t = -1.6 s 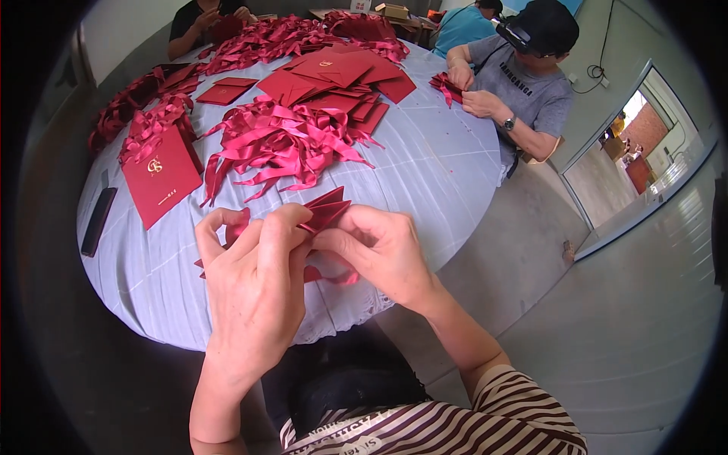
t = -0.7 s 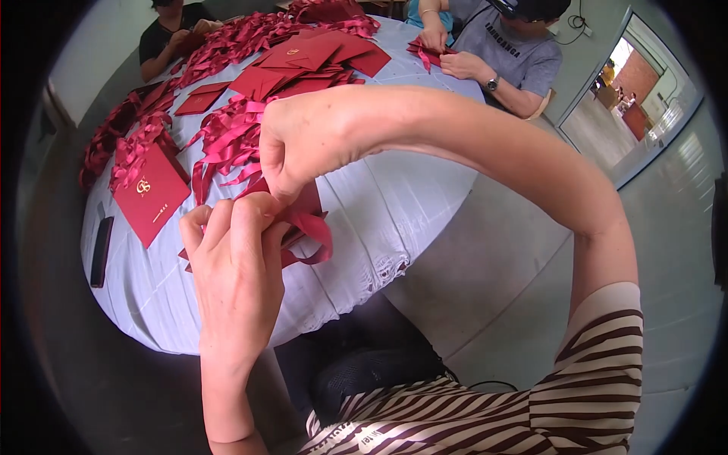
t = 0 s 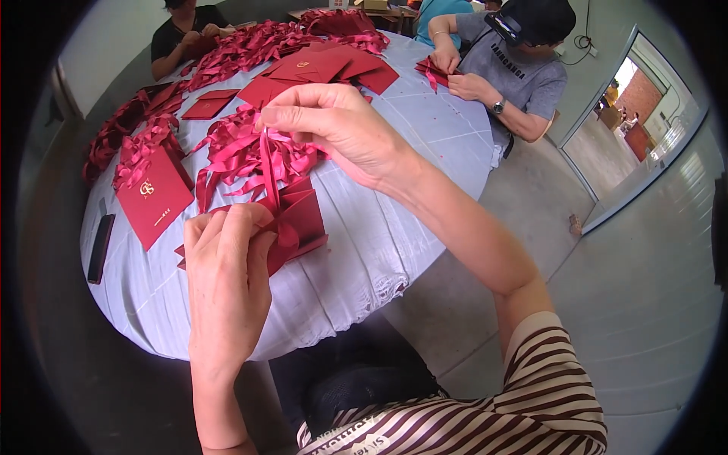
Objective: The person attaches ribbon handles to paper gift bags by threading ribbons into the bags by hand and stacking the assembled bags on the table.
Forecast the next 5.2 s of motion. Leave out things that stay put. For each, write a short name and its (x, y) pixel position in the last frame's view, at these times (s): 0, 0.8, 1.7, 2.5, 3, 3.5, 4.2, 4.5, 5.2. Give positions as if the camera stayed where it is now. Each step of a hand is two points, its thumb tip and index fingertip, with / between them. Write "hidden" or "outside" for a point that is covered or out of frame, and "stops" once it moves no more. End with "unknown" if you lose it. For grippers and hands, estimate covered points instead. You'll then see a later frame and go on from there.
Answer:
red paper gift bag: (279, 231) (246, 239) (269, 284) (282, 279) (281, 279) (266, 294) (283, 298) (284, 297) (291, 308)
pink satin ribbon: (276, 205) (276, 234) (255, 255) (253, 233) (256, 235) (243, 253) (241, 248) (243, 250) (213, 257)
left hand: (260, 238)/(262, 223) (218, 228)/(212, 216) (214, 210)/(213, 223) (212, 221)/(208, 229) (212, 219)/(208, 222) (240, 261)/(221, 236) (215, 254)/(209, 235) (219, 256)/(214, 238) (241, 267)/(212, 243)
right hand: (269, 111)/(259, 117) (279, 181)/(274, 189) (276, 183)/(293, 197) (293, 175)/(312, 190) (291, 180)/(303, 194) (273, 207)/(271, 205) (253, 222)/(266, 231) (257, 204)/(275, 227) (220, 266)/(236, 261)

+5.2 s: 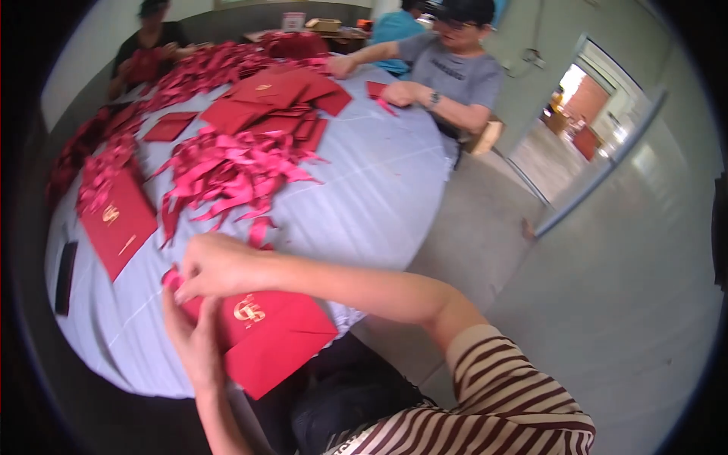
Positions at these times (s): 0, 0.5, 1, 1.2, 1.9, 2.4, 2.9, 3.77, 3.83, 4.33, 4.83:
red paper gift bag: (267, 330) (255, 332) (221, 288) (228, 188) (229, 301) (234, 297) stops
pink satin ribbon: (182, 284) (186, 274) (179, 263) (166, 175) (157, 296) (155, 290) stops
pink satin ribbon: hidden hidden hidden hidden hidden hidden (284, 140) (303, 105) (313, 106) (345, 180) (349, 192)
left hand: (210, 294)/(177, 272) (217, 290)/(179, 263) (176, 277)/(159, 265) (176, 284)/(175, 260) (178, 298)/(155, 281) (190, 298)/(177, 274) (196, 299)/(180, 275) (219, 321)/(196, 290) (221, 319)/(197, 286) (200, 313)/(188, 278) outside
right hand: (189, 295)/(203, 289) (190, 269)/(202, 269) (265, 259)/(247, 249) (279, 232)/(257, 202) (245, 206)/(243, 199) (256, 156)/(252, 144) (287, 127)/(283, 127) (363, 74)/(356, 76) (380, 69)/(373, 70) (366, 164)/(361, 148) (427, 286)/(405, 304)

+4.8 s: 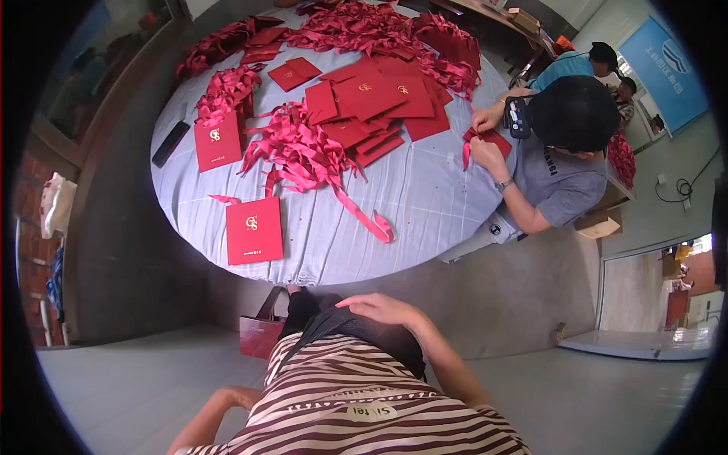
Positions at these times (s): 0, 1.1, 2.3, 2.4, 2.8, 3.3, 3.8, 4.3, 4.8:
glossy dark red stool: (263, 336) (263, 336) (263, 336) (263, 336) (292, 334) (299, 333) (264, 305) (273, 318) (253, 309)
left hand: (261, 404)/(270, 392) (296, 393)/(289, 399) (356, 327)/(346, 345) (330, 312)/(333, 336) (297, 340)/(294, 335) (316, 345)/(313, 355) (284, 320)/(278, 316) (289, 337)/(288, 337) (257, 232)/(256, 207)
right hand: (356, 304)/(347, 301) (374, 317)/(365, 314) (474, 355)/(462, 345) (460, 339)/(450, 329) (354, 284)/(347, 261) (346, 278)/(341, 250) (346, 279)/(342, 250) (348, 281)/(344, 252) (348, 220)/(350, 209)

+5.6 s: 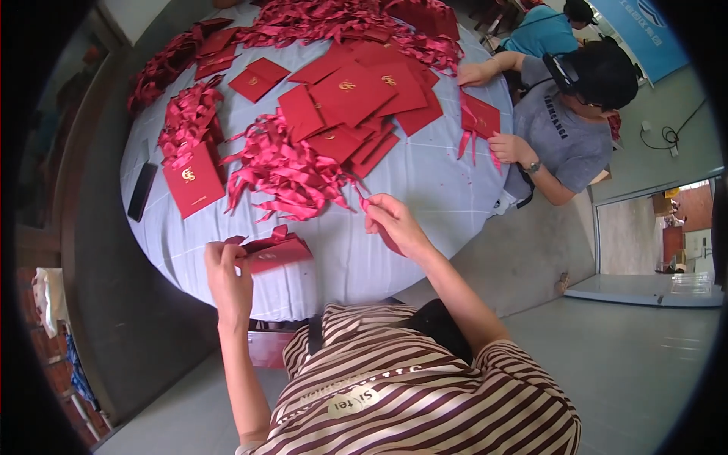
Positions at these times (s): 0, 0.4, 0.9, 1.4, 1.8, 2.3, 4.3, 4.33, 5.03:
red paper gift bag: (273, 253) (310, 245) (303, 246) (331, 263) (332, 262) (332, 265) (338, 257) (337, 255) (323, 274)
pink satin ribbon: (235, 240) hidden hidden hidden hidden hidden (290, 257) (290, 257) (297, 259)
pink satin ribbon: (383, 231) (361, 235) (390, 233) (352, 246) (348, 255) (382, 254) (391, 262) (390, 261) (332, 287)
left hand: (246, 260)/(239, 254) (289, 258)/(287, 255) (287, 261)/(288, 251) (297, 258)/(304, 255) (296, 254)/(306, 249) (308, 265)/(308, 253) (315, 278)/(318, 261) (316, 278)/(318, 261) (312, 286)/(312, 280)
right hand: (370, 205)/(364, 208) (345, 237)/(338, 233) (327, 243)/(326, 239) (332, 248)/(329, 244) (321, 254)/(323, 248) (319, 256)/(324, 252) (322, 272)/(327, 271) (321, 272)/(326, 270) (325, 266)/(328, 271)

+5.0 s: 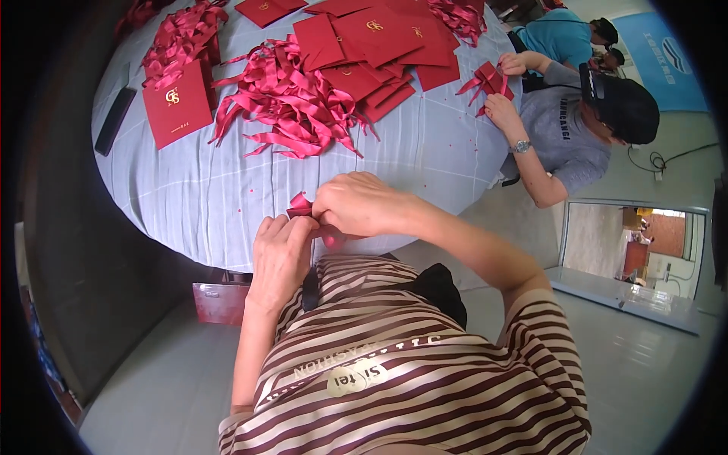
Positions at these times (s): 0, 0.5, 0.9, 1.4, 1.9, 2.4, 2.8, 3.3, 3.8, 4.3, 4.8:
red paper gift bag: (322, 222) (327, 221) (341, 213) (323, 209) (315, 213) (316, 211) (316, 215) (325, 217) (326, 217) (324, 218) (333, 213)
pink satin ribbon: (331, 238) (326, 232) (310, 197) (308, 206) (304, 202) (348, 183) (351, 187) (376, 228) (347, 276) (349, 281) (348, 273)
left hand: (309, 235)/(313, 227) (307, 231)/(311, 225) (309, 237)/(313, 227) (301, 211)/(294, 193) (281, 207)/(278, 198) (273, 191)/(269, 182) (303, 186)/(297, 174) (307, 197)/(307, 191) (312, 194)/(317, 191) (314, 195)/(321, 191) (317, 200)/(325, 194)
right hand: (328, 213)/(329, 218) (318, 212)/(317, 211) (300, 154)/(300, 156) (325, 216)/(327, 197) (333, 200)/(330, 195) (385, 184)/(379, 179) (394, 177)/(391, 165) (364, 187)/(357, 182) (337, 205)/(340, 204) (337, 207)/(343, 205) (332, 210)/(339, 210)

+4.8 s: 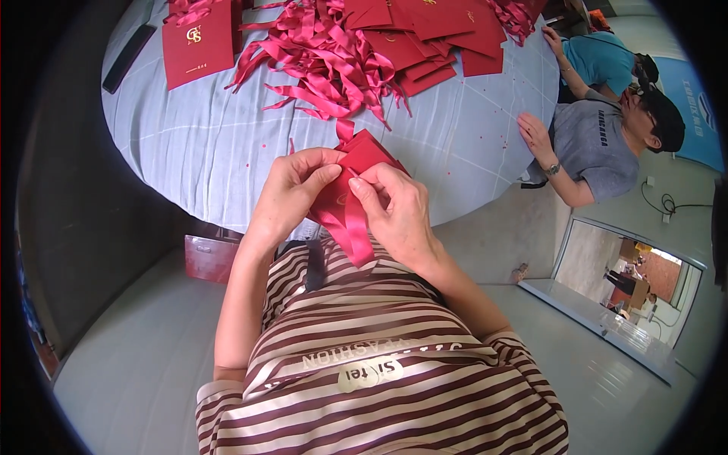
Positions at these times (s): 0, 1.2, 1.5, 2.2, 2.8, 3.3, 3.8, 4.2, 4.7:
red paper gift bag: (355, 184) (360, 192) (354, 182) (351, 199) (366, 198) (374, 202) (380, 204) (371, 203) (367, 197)
pink satin ribbon: (359, 253) (358, 235) (353, 230) (355, 242) (374, 247) (384, 249) (383, 166) (335, 169) (343, 167)
left hand: (340, 167)/(349, 162) (347, 192)/(356, 174) (342, 189)/(351, 170) (339, 190)/(356, 171) (359, 194)/(356, 179) (371, 206)/(376, 199) (374, 207)/(379, 201) stops
right hand: (355, 180)/(361, 182) (359, 188)/(368, 185) (355, 188)/(363, 187) (362, 186)/(362, 185) (380, 177)/(380, 177) (379, 191)/(378, 189) (381, 131)/(385, 132) (362, 164)/(356, 149) (342, 151)/(342, 151)

